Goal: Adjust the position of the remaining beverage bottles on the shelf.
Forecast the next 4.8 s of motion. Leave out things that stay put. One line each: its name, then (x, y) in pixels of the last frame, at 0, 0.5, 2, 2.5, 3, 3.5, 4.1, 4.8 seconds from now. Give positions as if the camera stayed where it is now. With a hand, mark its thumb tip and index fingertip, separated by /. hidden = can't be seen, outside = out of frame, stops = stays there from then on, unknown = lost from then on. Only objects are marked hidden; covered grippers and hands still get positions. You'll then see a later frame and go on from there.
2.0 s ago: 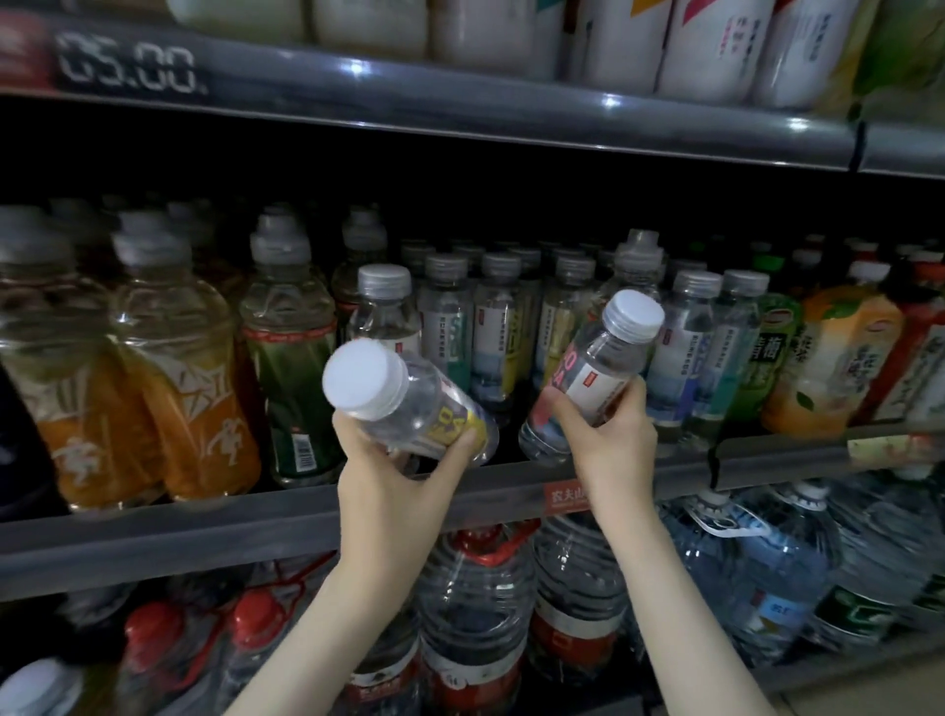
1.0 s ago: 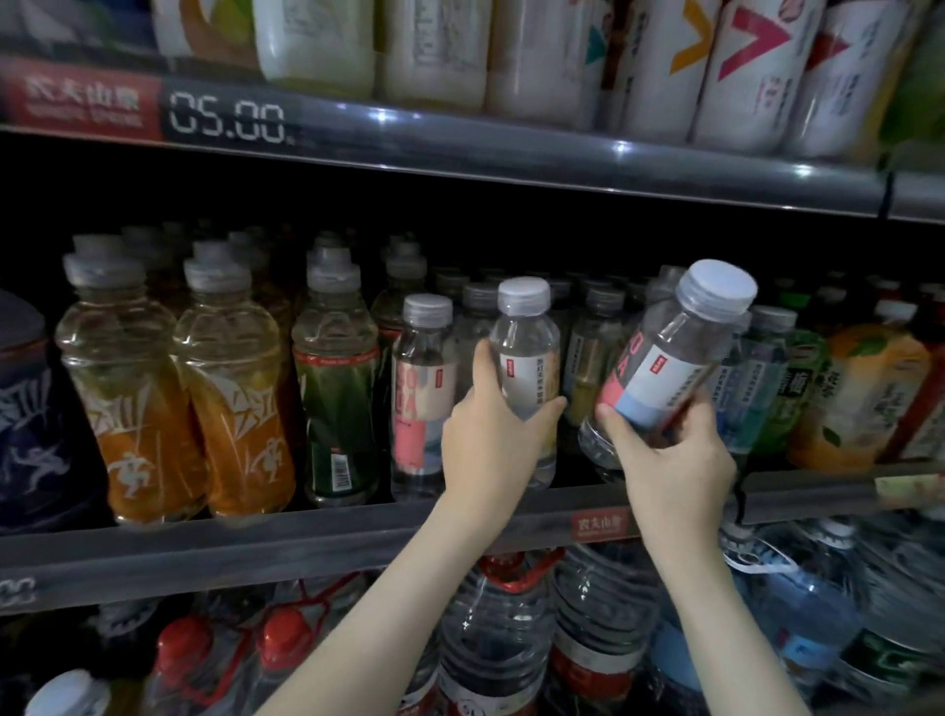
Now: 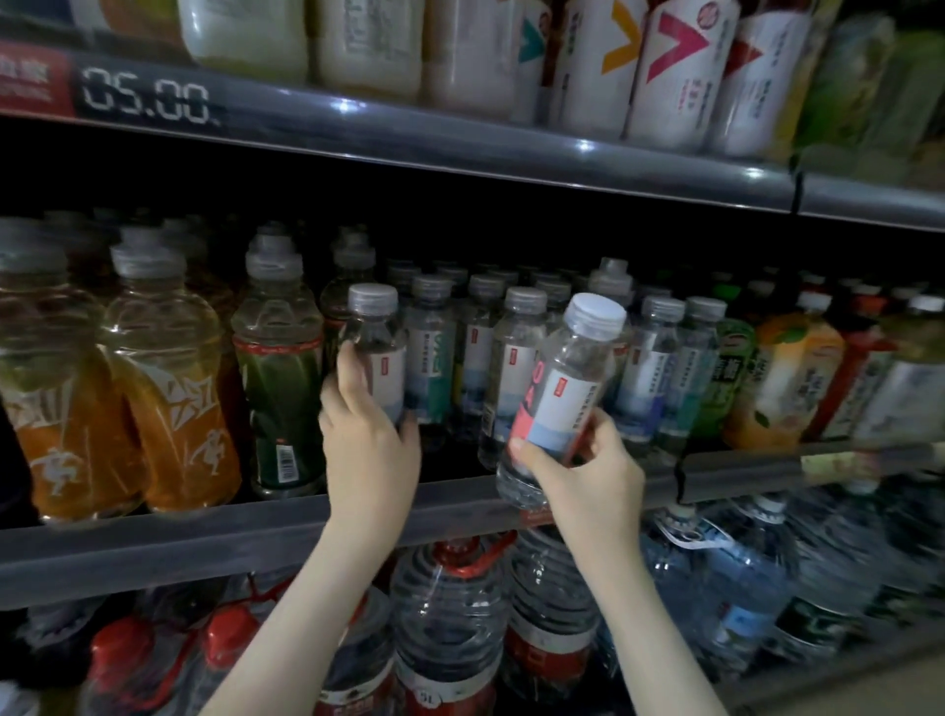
pink-label soda water bottle: (558, 402) (545, 405) (462, 367) stops
pink-label soda water bottle: (375, 378) (410, 383) (416, 378) (419, 376) (419, 376) (412, 373) (626, 364) (590, 380)
green sports drink bottle: (616, 317) (616, 317) (584, 364) (470, 386) (274, 423) (246, 395) (338, 356) (375, 365)
left hand: (405, 419)/(342, 350) (442, 418)/(376, 358) (473, 441)/(417, 350) unknown
right hand: (513, 445)/(557, 401) (502, 451)/(540, 409) (561, 367)/(633, 278) unknown

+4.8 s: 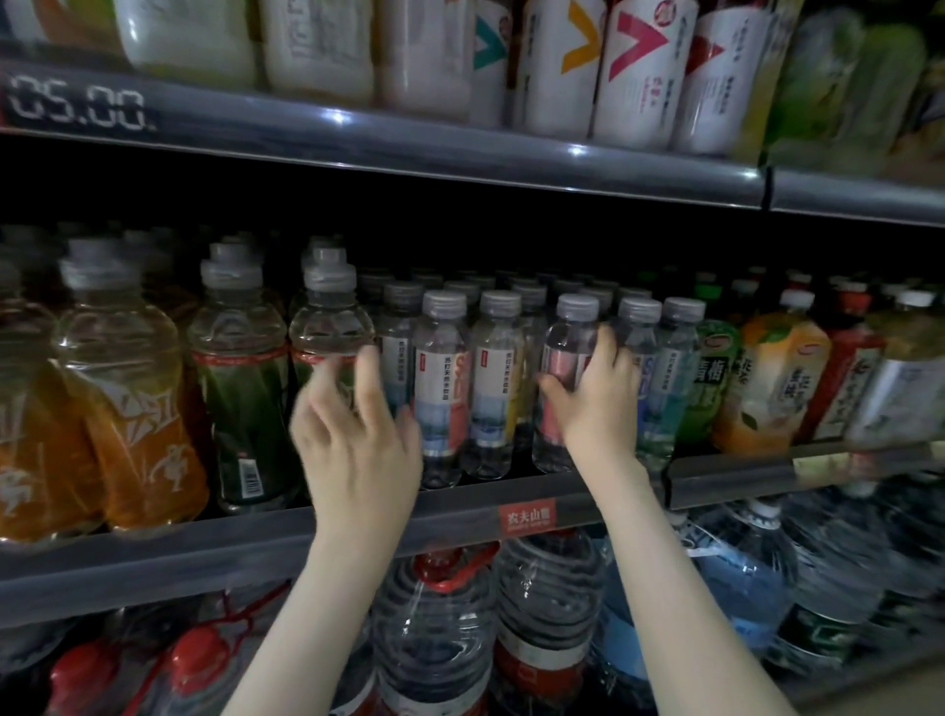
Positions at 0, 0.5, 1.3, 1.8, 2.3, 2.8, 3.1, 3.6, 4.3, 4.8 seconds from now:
pink-label soda water bottle: (442, 388) (442, 382) (418, 387) (486, 397) (486, 386) (351, 378) (226, 382) (364, 402) (473, 391) (598, 394)
pink-label soda water bottle: (569, 384) (561, 380) (551, 372) stops
teal-label soda water bottle: (669, 378) (669, 378) (669, 378) (670, 380) (696, 388) (529, 377) (436, 391) (411, 379) stops
blue-label soda water bottle: (638, 369) (638, 369) (638, 369) (638, 369) (638, 369) (638, 369) (638, 369) (638, 369) (672, 384) (660, 358)
left hand: (386, 409)/(351, 357) (472, 426)/(394, 373) (476, 445)/(432, 393) (525, 439)/(483, 398) (528, 438)/(474, 388) (410, 438)/(349, 374) (318, 450)/(256, 391) (420, 464)/(361, 390) (521, 452)/(475, 405) (616, 459)/(569, 393)
right hand: (542, 371)/(602, 323) (532, 413)/(599, 360) (498, 383)/(523, 346) (657, 382)/(710, 350) (664, 401)/(713, 390) (490, 401)/(530, 378) (402, 408)/(447, 381) (562, 386)/(604, 362) (636, 399)/(671, 401) (585, 415)/(609, 361)

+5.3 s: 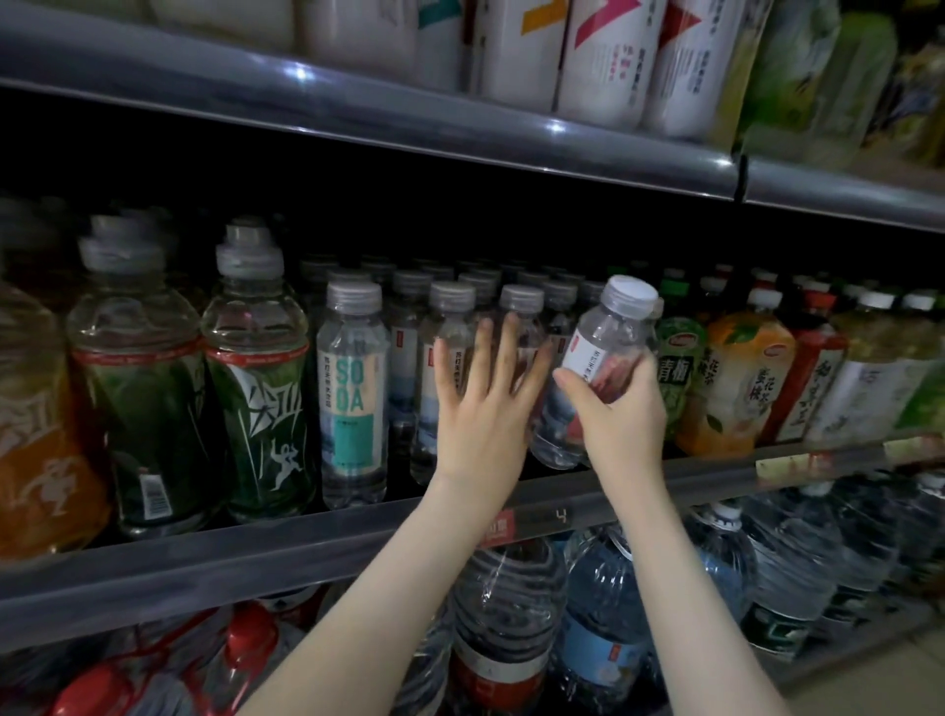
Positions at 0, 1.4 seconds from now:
pink-label soda water bottle: (595, 372) (539, 354)
left hand: (522, 415)/(538, 341) (395, 425)/(416, 379)
right hand: (559, 369)/(607, 343) (426, 420)/(464, 370)

